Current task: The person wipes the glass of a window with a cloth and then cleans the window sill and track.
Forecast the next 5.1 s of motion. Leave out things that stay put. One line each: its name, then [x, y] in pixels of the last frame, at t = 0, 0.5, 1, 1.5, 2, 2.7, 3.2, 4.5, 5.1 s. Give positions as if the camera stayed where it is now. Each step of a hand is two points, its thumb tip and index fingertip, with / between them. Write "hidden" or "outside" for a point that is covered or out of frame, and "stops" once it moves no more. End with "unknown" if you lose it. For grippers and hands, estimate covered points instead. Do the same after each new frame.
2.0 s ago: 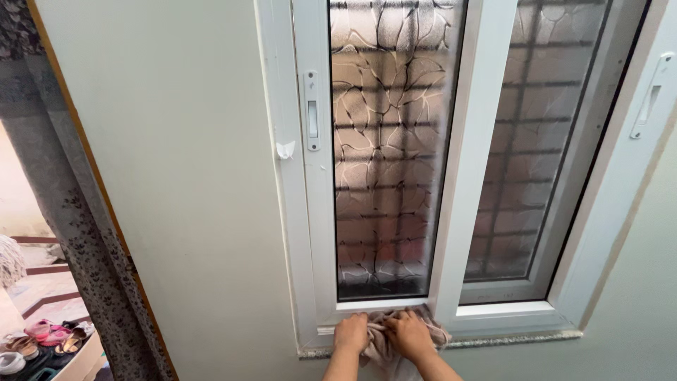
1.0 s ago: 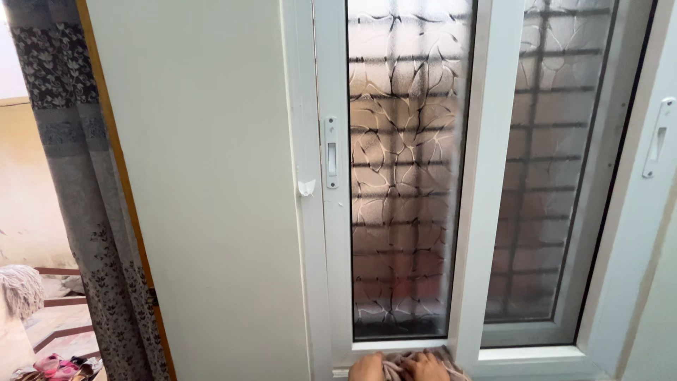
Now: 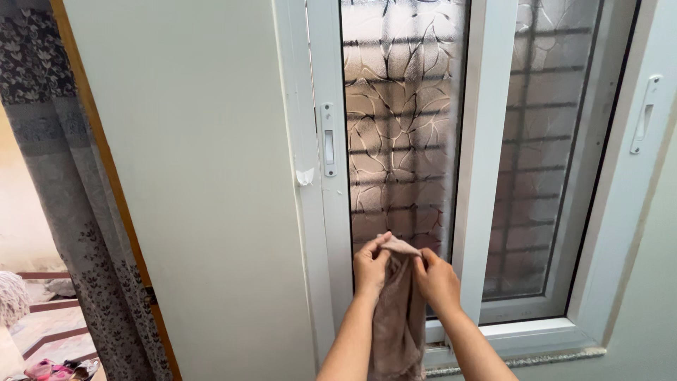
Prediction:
beige cloth: [398, 312] [409, 312] [405, 308] [429, 328] [434, 311] [420, 297] [395, 301] [439, 273] [456, 272]
left hand: [388, 248]/[389, 233] [396, 230]/[396, 236] [397, 234]/[396, 232] [423, 255]/[425, 264] [411, 241]/[422, 234] [411, 239]/[407, 220] [392, 221]/[389, 217] [424, 211]/[422, 218] [439, 213]/[445, 217]
right hand: [416, 255]/[418, 255] [416, 239]/[418, 254] [415, 251]/[411, 257] [430, 253]/[426, 250] [440, 248]/[431, 253] [444, 224]/[435, 228] [393, 268]/[399, 267] [466, 191]/[454, 194] [472, 207]/[457, 210]

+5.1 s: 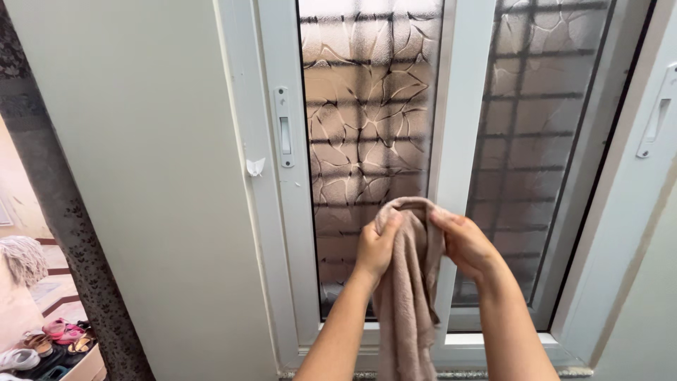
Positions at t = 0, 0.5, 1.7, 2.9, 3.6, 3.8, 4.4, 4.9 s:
beige cloth: [408, 286] [407, 279] [334, 185] [298, 236] [292, 252] [293, 243] [299, 249] [308, 201]
left hand: [397, 218]/[405, 223] [388, 200]/[404, 209] [309, 172]/[295, 146] [294, 207]/[274, 175] [296, 217]/[271, 176] [296, 218]/[270, 176] [290, 216]/[271, 170] [314, 116]/[298, 76]
right hand: [435, 215]/[421, 217] [421, 225]/[405, 226] [306, 106]/[313, 80] [281, 157]/[288, 135] [280, 178]/[288, 158] [278, 155]/[287, 135] [286, 173]/[289, 155] [298, 121]/[299, 93]

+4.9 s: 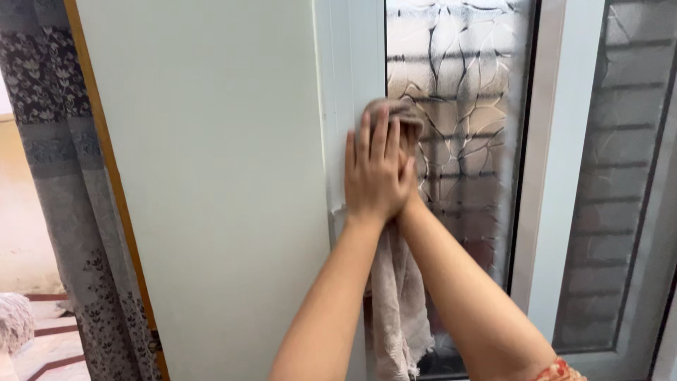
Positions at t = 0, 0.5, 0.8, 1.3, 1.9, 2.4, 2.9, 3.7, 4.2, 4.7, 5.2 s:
beige cloth: [396, 254] [423, 206] [435, 222] [423, 224] [438, 262] [444, 203] [449, 207] [451, 244] [444, 255] [441, 298] [457, 198]
white sliding window panel with patterned glass: [455, 164] [465, 162] [470, 161] [451, 157] [445, 158] stops
left hand: [409, 160]/[394, 119] [466, 133]/[452, 84] [464, 170]/[460, 133] [455, 167]/[413, 120] [462, 180]/[422, 129] [423, 166]/[421, 147] [430, 164]/[421, 160] [448, 177]/[419, 151] [448, 179]/[416, 151] [433, 170]/[413, 151] [444, 180]/[412, 145]
right hand: [370, 166]/[374, 137] [427, 116]/[444, 84] [436, 134]/[452, 108] [417, 152]/[435, 127] [441, 210]/[470, 193] [449, 155]/[463, 135] [466, 126]/[502, 110] [447, 188]/[474, 173] [452, 202]/[470, 191] [444, 287]/[469, 272] [452, 105]/[491, 86]

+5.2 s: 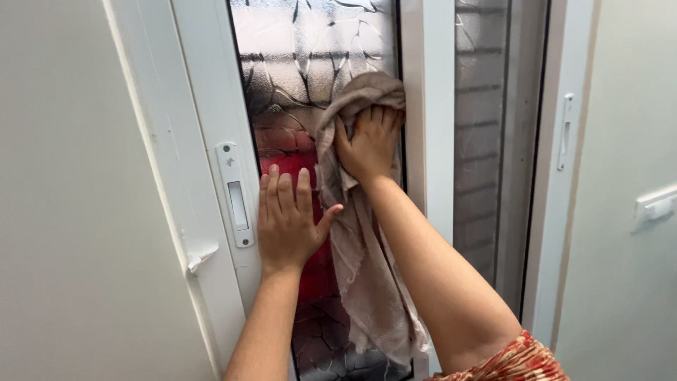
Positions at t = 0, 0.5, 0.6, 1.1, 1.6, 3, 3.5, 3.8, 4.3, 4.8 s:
beige cloth: [358, 217] [342, 290] [354, 290] [361, 266] [368, 276] [384, 232] [362, 277] [365, 266] [360, 278] [366, 307]
left hand: [343, 204]/[299, 170] [343, 205]/[301, 160] [342, 206]/[302, 162] [336, 197]/[298, 167] [332, 194]/[296, 168] [403, 161]/[382, 109] [383, 146]/[370, 138] [377, 153]/[366, 123] [377, 182]/[369, 150] [343, 189]/[343, 192]
right hand: [334, 118]/[369, 96] [333, 292]/[347, 258] [344, 285]/[364, 257] [351, 231]/[365, 209] [346, 231]/[365, 207] [364, 127]/[383, 99] [358, 227]/[371, 209] [353, 202]/[372, 176] [360, 194]/[380, 164] [376, 242]/[387, 211]

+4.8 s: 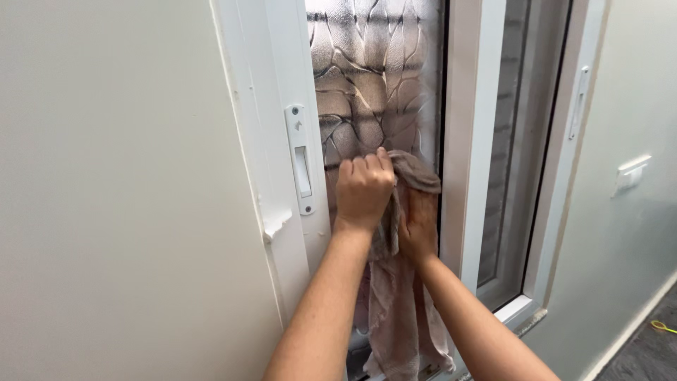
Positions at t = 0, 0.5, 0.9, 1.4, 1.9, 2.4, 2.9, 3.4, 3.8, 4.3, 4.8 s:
beige cloth: [394, 265] [396, 214] [389, 244] [394, 195] [394, 204] [392, 214] [390, 198] [389, 253] [387, 281] [395, 324] [399, 357]
left hand: [379, 157]/[376, 160] [362, 128]/[356, 116] [394, 127]/[370, 79] [405, 135]/[375, 78] [404, 146]/[370, 92] [353, 139]/[344, 124] [409, 175]/[400, 164] [377, 218]/[365, 186] [376, 249]/[364, 221] [383, 300]/[370, 276] [388, 351]/[375, 321]
right hand: [401, 206]/[411, 178] [363, 132]/[386, 102] [323, 219]/[344, 173] [355, 110]/[376, 72] [368, 134]/[377, 100] [381, 147]/[400, 122] [383, 181]/[390, 165] [379, 213]/[402, 182] [379, 246]/[400, 216] [386, 297]/[399, 270] [394, 341]/[406, 323]

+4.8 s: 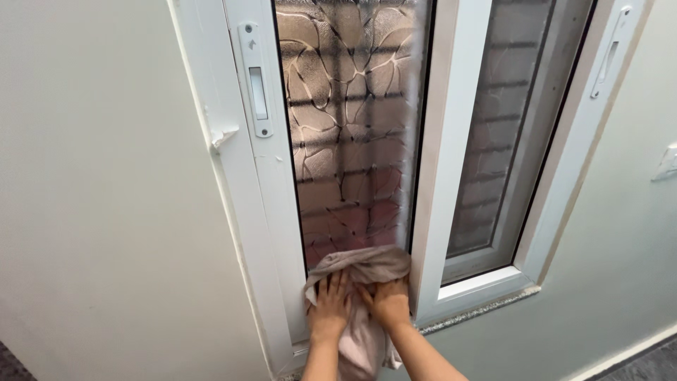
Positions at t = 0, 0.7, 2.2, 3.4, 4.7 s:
beige cloth: [360, 302] [357, 330] [360, 329] [349, 227] [351, 130]
left hand: [351, 295]/[344, 267] [344, 332]/[338, 308] [341, 320]/[332, 311] [274, 141]/[287, 104] [348, 97]/[324, 59]
right hand: [358, 287]/[373, 275] [352, 309]/[364, 295] [365, 315]/[369, 304] [325, 193]/[333, 167] [332, 53]/[342, 10]

